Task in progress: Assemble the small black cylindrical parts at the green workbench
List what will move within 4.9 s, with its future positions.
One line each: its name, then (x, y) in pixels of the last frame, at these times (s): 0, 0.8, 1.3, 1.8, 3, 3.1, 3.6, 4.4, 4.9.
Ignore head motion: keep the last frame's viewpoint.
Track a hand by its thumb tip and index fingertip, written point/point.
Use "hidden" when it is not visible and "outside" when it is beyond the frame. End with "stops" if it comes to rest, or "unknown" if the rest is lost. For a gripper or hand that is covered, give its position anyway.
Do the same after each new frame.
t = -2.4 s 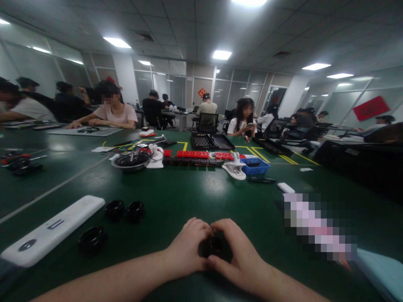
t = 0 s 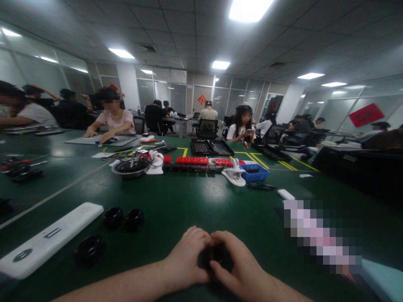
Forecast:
right hand: (218, 265)/(210, 243) (216, 269)/(209, 243) (219, 270)/(208, 250) (221, 269)/(209, 252) (218, 268)/(208, 246) (217, 264)/(210, 246) (219, 263)/(211, 244) (222, 263)/(211, 248) (221, 264)/(209, 245)

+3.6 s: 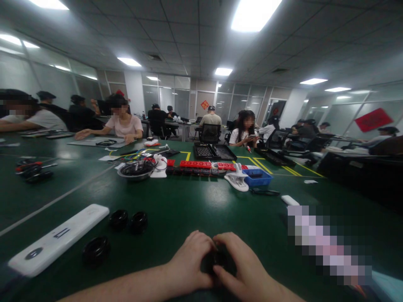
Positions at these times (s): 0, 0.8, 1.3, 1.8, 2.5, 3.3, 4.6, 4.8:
right hand: (222, 269)/(213, 249) (225, 268)/(214, 252) (224, 269)/(212, 249) (223, 265)/(214, 248) (221, 277)/(211, 251) (222, 269)/(214, 252) (218, 274)/(213, 258) (213, 278)/(207, 260)

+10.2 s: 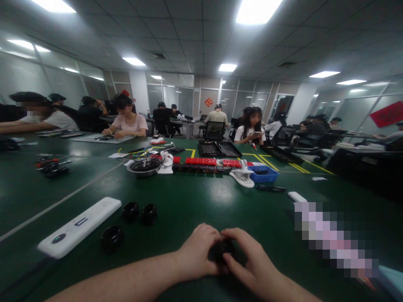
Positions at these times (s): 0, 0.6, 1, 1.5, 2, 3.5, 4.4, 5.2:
left hand: (225, 271)/(224, 249) (225, 272)/(224, 248) (224, 272)/(223, 247) (224, 268)/(222, 248) (225, 271)/(223, 247) (222, 264)/(226, 236) (223, 263)/(227, 229) (222, 262)/(227, 230)
right hand: (228, 256)/(220, 238) (231, 257)/(221, 231) (226, 258)/(219, 235) (229, 257)/(220, 236) (229, 262)/(220, 233) stops

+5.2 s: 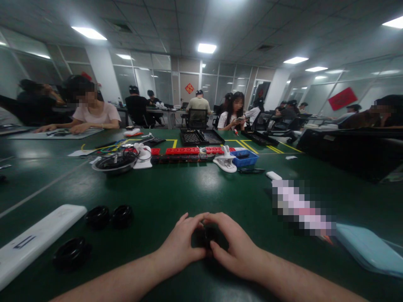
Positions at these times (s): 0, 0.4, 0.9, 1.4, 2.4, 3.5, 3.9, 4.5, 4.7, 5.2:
left hand: (207, 250)/(211, 218) (206, 250)/(207, 215) (207, 250)/(205, 224) (207, 251)/(206, 222) (208, 252)/(209, 222) (209, 252)/(209, 221) stops

